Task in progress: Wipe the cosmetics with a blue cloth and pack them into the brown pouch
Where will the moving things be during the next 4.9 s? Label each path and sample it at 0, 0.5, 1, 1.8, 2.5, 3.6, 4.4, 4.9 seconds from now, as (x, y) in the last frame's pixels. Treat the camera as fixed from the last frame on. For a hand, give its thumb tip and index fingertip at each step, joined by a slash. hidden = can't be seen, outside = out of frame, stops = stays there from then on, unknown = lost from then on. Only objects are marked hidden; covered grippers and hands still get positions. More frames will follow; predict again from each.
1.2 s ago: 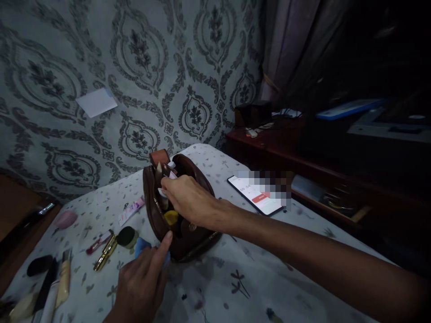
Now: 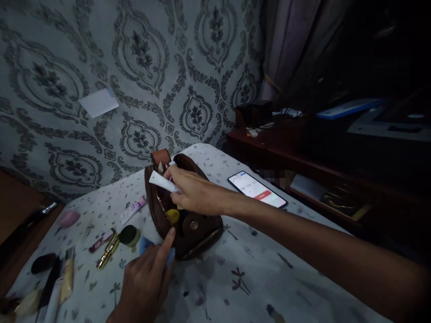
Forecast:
blue cloth: (146, 246) (147, 244) (147, 245) (146, 246) (144, 249) (127, 300) (129, 297) (84, 277)
white cosmetic tube: (164, 183) (183, 185) (173, 190) hidden hidden hidden hidden hidden
left hand: (170, 257)/(173, 229) (170, 255)/(173, 227) (171, 256)/(173, 227) (172, 256)/(173, 228) (171, 258)/(173, 227) (125, 277)/(130, 259) (125, 277)/(132, 263) (66, 267)/(74, 258)
right hand: (174, 195)/(162, 186) (192, 189)/(182, 187) (177, 186)/(171, 186) (175, 191)/(165, 194) (176, 193)/(168, 196) (163, 189)/(154, 188) (167, 197)/(161, 202) (118, 228)/(119, 216)

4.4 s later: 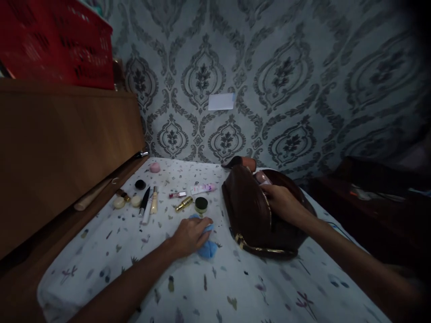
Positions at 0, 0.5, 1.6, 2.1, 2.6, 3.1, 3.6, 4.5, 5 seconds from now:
blue cloth: (207, 244) (173, 210) (180, 219) (204, 226) (203, 236) (196, 227) (196, 224) (192, 226) (192, 223)
beige tube with gold cap: (154, 201) hidden (176, 196) (210, 230) (216, 257) (203, 235) (208, 237) (204, 225) (203, 219)
left hand: (208, 230)/(212, 225) (169, 197)/(169, 195) (178, 206)/(178, 193) (198, 209)/(199, 204) (207, 219)/(208, 214) (196, 210)/(196, 204) (196, 205)/(197, 202) (200, 214)/(199, 208) (199, 209)/(195, 206)
right hand: (264, 198)/(252, 198) (265, 198)/(262, 191) (201, 227)/(198, 225) (210, 221)/(206, 217) (203, 231)/(197, 235) (200, 232)/(199, 237) (209, 238)/(198, 225) (207, 222)/(206, 231) (208, 221)/(209, 220)

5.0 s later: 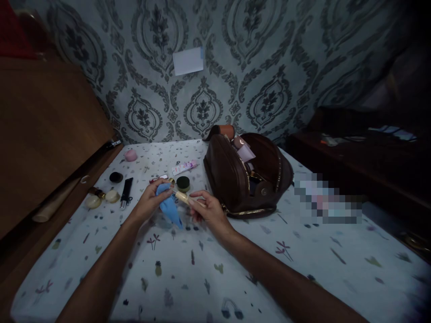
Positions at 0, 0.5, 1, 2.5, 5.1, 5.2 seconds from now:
blue cloth: (170, 206) (169, 206) (169, 206) (177, 219) (226, 236) (229, 237)
beige tube with gold cap: (185, 198) (187, 201) (182, 198) (185, 204) (279, 232) (285, 230)
left hand: (175, 190)/(172, 188) (174, 188)/(171, 189) (173, 188)/(170, 188) (186, 198)/(184, 209) (241, 234)/(229, 237) (245, 232)/(231, 234)
right hand: (187, 200)/(189, 199) (189, 206)/(189, 205) (184, 203)/(187, 213) (186, 200)/(186, 199) (298, 217)/(258, 214) (307, 215)/(264, 205)

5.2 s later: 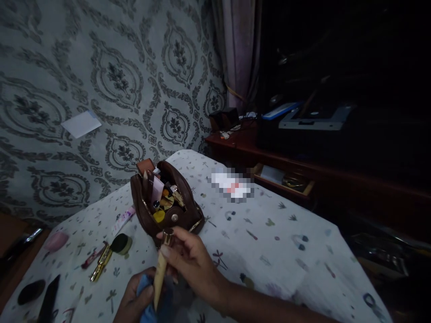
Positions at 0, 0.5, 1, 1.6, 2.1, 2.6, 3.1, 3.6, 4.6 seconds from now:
blue cloth: (146, 298) (147, 302) (146, 303) (150, 300) (147, 302) (147, 307) (147, 316) (150, 322) outside
beige tube with gold cap: (161, 269) (159, 262) (166, 232) (156, 180) hidden hidden hidden hidden hidden
left hand: (154, 282)/(159, 284) (149, 270)/(148, 287) (147, 271)/(151, 287) (148, 268)/(154, 282) (148, 268)/(155, 284) (148, 268)/(156, 285) (150, 272)/(158, 286) (154, 276)/(160, 287) outside/(53, 305)
right hand: (162, 247)/(156, 244) (170, 234)/(166, 221) (180, 208)/(179, 199) (162, 166)/(161, 156) (149, 185)/(145, 184) (149, 179)/(148, 188) (182, 238)/(170, 236) (173, 242)/(160, 232) outside

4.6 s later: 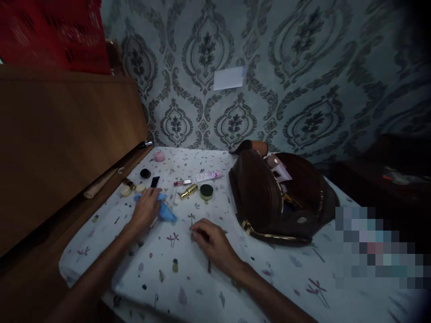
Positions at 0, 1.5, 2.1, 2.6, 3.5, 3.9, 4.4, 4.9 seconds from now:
blue cloth: (164, 212) (186, 206) (193, 207) (194, 210) (190, 207) (189, 205) (200, 212) (192, 214)
black tube with silver cap: (155, 183) (204, 217) (206, 223) (202, 219) (209, 225) (204, 217) (212, 225) (201, 218)
left hand: (158, 200)/(162, 192) (177, 196)/(185, 193) (190, 208)/(199, 199) (197, 232)/(209, 225) (200, 229)/(209, 223) (188, 215)/(195, 210) (195, 224)/(204, 212) (190, 221)/(197, 212)
right hand: (196, 233)/(189, 232) (203, 235)/(200, 220) (209, 234)/(197, 222) (199, 238)/(204, 226) (206, 230)/(209, 225) (207, 225)/(208, 220) (208, 224)/(202, 222) (206, 220)/(208, 219)

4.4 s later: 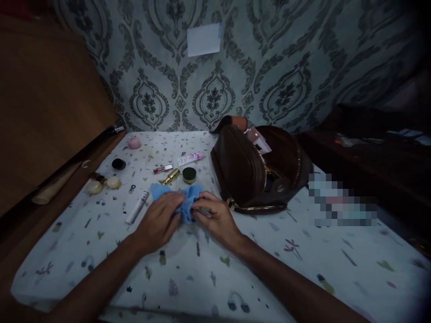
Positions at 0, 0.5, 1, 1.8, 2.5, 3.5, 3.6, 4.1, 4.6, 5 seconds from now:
blue cloth: (183, 198) (175, 202) (172, 206) (188, 210) (182, 216) (170, 194) (168, 195) (169, 207) (170, 203) (166, 199)
black tube with silver cap: (197, 210) (185, 204) (187, 200) (182, 219) (193, 206) (186, 197) (184, 204) (189, 211) (184, 207) (184, 202)
left hand: (178, 212)/(187, 198) (173, 209)/(180, 198) (176, 212)/(177, 202) (196, 212)/(195, 213) (187, 216)/(190, 216) (171, 190)/(175, 172) (172, 190)/(178, 176) (176, 191)/(177, 199) (175, 189)/(176, 197) (171, 182)/(169, 193)
right hand: (192, 210)/(187, 208) (191, 205)/(192, 204) (197, 196)/(198, 190) (200, 194)/(200, 191) (197, 196)/(193, 194) (186, 208)/(196, 215) (183, 213)/(195, 220) (186, 218)/(187, 215) (186, 210)/(191, 216) (187, 213)/(188, 198)

